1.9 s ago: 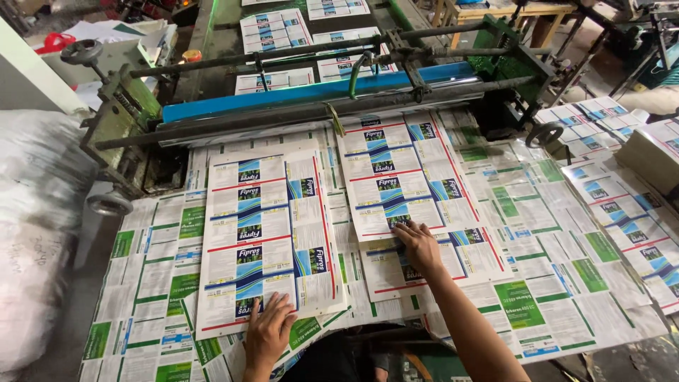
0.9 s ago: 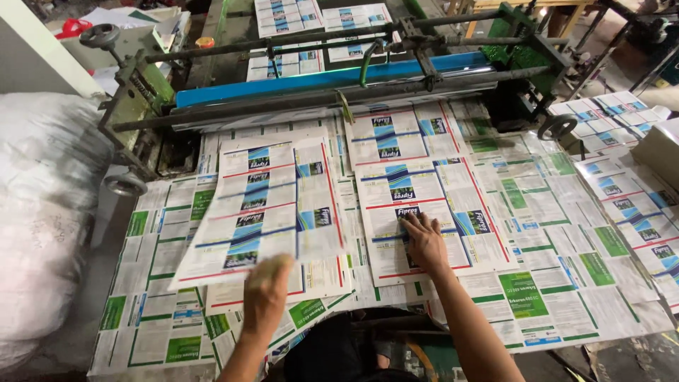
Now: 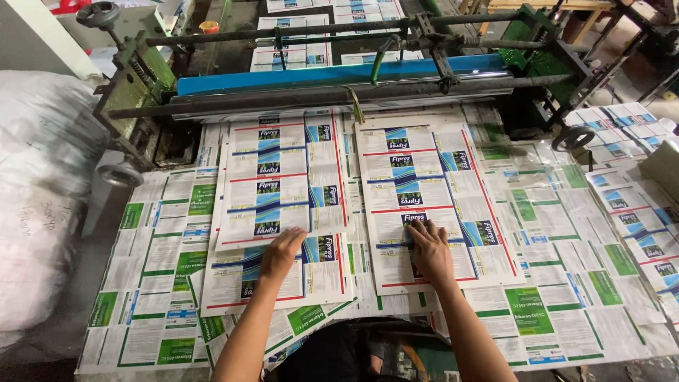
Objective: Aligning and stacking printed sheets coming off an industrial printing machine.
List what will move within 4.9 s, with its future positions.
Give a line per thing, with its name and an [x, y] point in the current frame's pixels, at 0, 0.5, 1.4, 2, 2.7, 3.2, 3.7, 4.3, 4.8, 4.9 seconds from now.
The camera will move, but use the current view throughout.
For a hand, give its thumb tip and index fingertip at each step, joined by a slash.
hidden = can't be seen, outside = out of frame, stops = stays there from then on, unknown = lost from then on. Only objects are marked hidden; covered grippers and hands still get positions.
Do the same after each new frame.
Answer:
printed Fipros sheet: [282, 177] [282, 153] [282, 153] [282, 153] [282, 153] hidden hidden hidden hidden hidden
printed Fipros sheet: [429, 202] [429, 202] [428, 204] [426, 172] [420, 144] [420, 144] [420, 144] [420, 144] [420, 144] hidden
printed Fipros sheet: [276, 274] [276, 274] [276, 274] [276, 274] [287, 226] [274, 235] [279, 187] [273, 158] stops
printed Fipros sheet: hidden hidden hidden [452, 251] [452, 251] [452, 251] [452, 251] [452, 251] [433, 225] [435, 218]
left hand: [296, 237]/[305, 231] [296, 267]/[299, 254] [293, 298]/[293, 284] [293, 296]/[293, 283] [291, 297]/[288, 294] [287, 284]/[302, 271] [292, 247]/[302, 238] [290, 277]/[290, 261] [291, 304]/[286, 282] [289, 301]/[285, 283]
right hand: [418, 240]/[409, 225] [417, 278]/[413, 253] [434, 285]/[417, 271] [418, 247]/[405, 232] [415, 241]/[408, 214] [424, 241]/[415, 221] [425, 241]/[417, 221] [416, 278]/[416, 253] [427, 274]/[422, 266] [433, 260]/[432, 264]

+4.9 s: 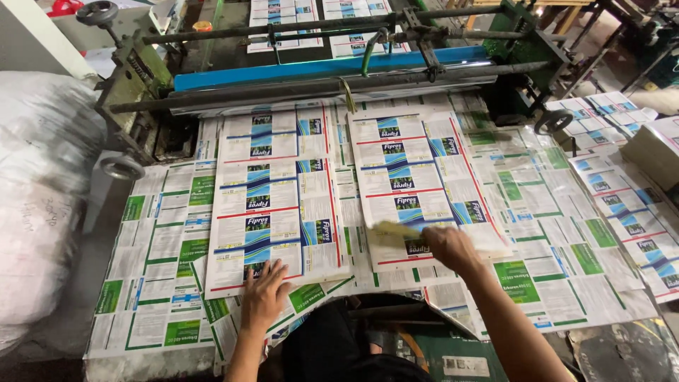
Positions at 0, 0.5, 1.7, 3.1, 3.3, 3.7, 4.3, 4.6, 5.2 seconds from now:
printed Fipros sheet: [424, 178] [420, 177] [364, 19] [364, 19] [364, 19] hidden hidden hidden hidden
printed Fipros sheet: [276, 223] [276, 223] [288, 192] [289, 135] [278, 117] stops
printed Fipros sheet: hidden hidden [441, 161] [441, 161] [441, 161] [441, 161] [418, 175] [414, 169] [412, 142]
left hand: [290, 282]/[286, 265] [288, 279]/[284, 265] [281, 277]/[281, 267] [282, 215]/[293, 205] [290, 225]/[293, 216] [303, 285]/[295, 257] [295, 278]/[292, 262] stops
right hand: [426, 239]/[426, 243] [423, 262]/[408, 247] [413, 224]/[403, 204] [412, 226]/[406, 212] [408, 241]/[405, 225] [412, 268]/[407, 240] [425, 262]/[409, 252] [420, 261]/[404, 244] [408, 229]/[396, 219]

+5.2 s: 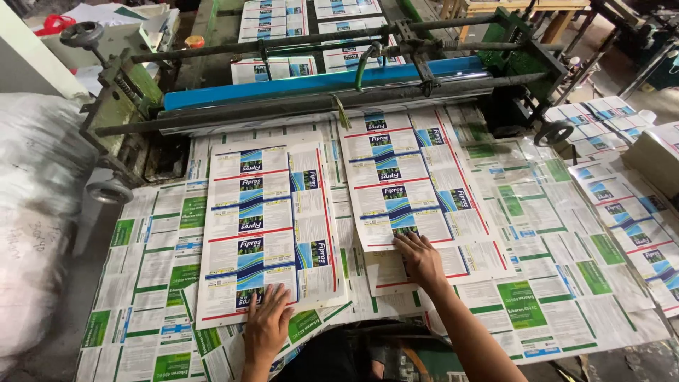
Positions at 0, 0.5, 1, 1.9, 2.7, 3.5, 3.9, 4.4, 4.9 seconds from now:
printed Fipros sheet: [408, 177] [411, 172] [411, 160] [391, 136] [391, 136] [391, 136] hidden hidden hidden
printed Fipros sheet: [269, 228] [269, 228] [269, 228] [267, 230] [268, 187] [246, 169] stops
printed Fipros sheet: [435, 265] [435, 265] [435, 265] [435, 265] [435, 265] [435, 265] [414, 215] [412, 197] [404, 167]
printed Fipros sheet: hidden hidden hidden hidden [251, 276] [251, 276] [251, 276] [258, 239] [271, 221]
left hand: [290, 305]/[287, 290] [291, 304]/[288, 289] [291, 304]/[288, 289] [286, 284]/[288, 280] [284, 240]/[291, 232] [295, 314]/[287, 286] [288, 308]/[285, 291] [285, 300]/[282, 297] [287, 300]/[284, 299]
right hand: [408, 249]/[395, 238] [407, 244]/[394, 232] [399, 225]/[388, 214] [403, 245]/[393, 230] [404, 242]/[394, 227] [415, 291]/[409, 264] [430, 253]/[429, 253] [419, 270]/[403, 257] [402, 229]/[392, 219]

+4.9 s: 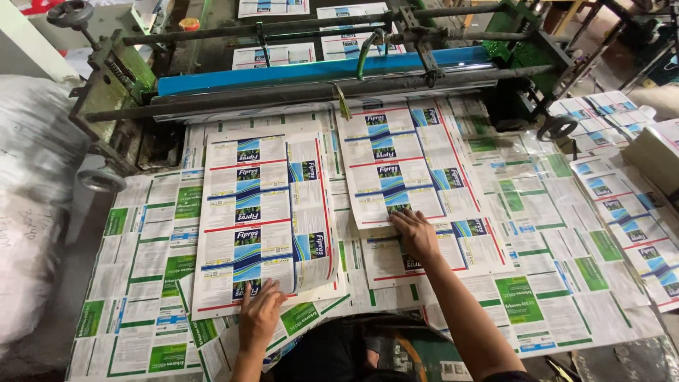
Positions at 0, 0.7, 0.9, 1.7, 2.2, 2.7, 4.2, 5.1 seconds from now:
printed Fipros sheet: [405, 162] [397, 135] [397, 135] [397, 135] [397, 135] hidden hidden hidden
printed Fipros sheet: [265, 220] [253, 216] [256, 218] [270, 168] [263, 149] [263, 149] [263, 149] hidden
printed Fipros sheet: [433, 250] [433, 250] [433, 250] [433, 250] [433, 250] [417, 199] [403, 145] [403, 145]
printed Fipros sheet: hidden [274, 283] [274, 283] [274, 283] [274, 283] [274, 283] [263, 213] [271, 172]
left hand: [282, 296]/[279, 295] [257, 263]/[264, 256] [272, 278]/[281, 267] [275, 226]/[286, 216] [290, 280]/[287, 260] [288, 296]/[284, 277] [271, 268]/[269, 266] [284, 235]/[292, 228]
right hand: [401, 225]/[391, 215] [402, 237]/[393, 220] [402, 237]/[392, 222] [400, 236]/[394, 220] [405, 286]/[402, 253] [424, 251]/[422, 255] [403, 229]/[396, 209] [405, 226]/[402, 211]

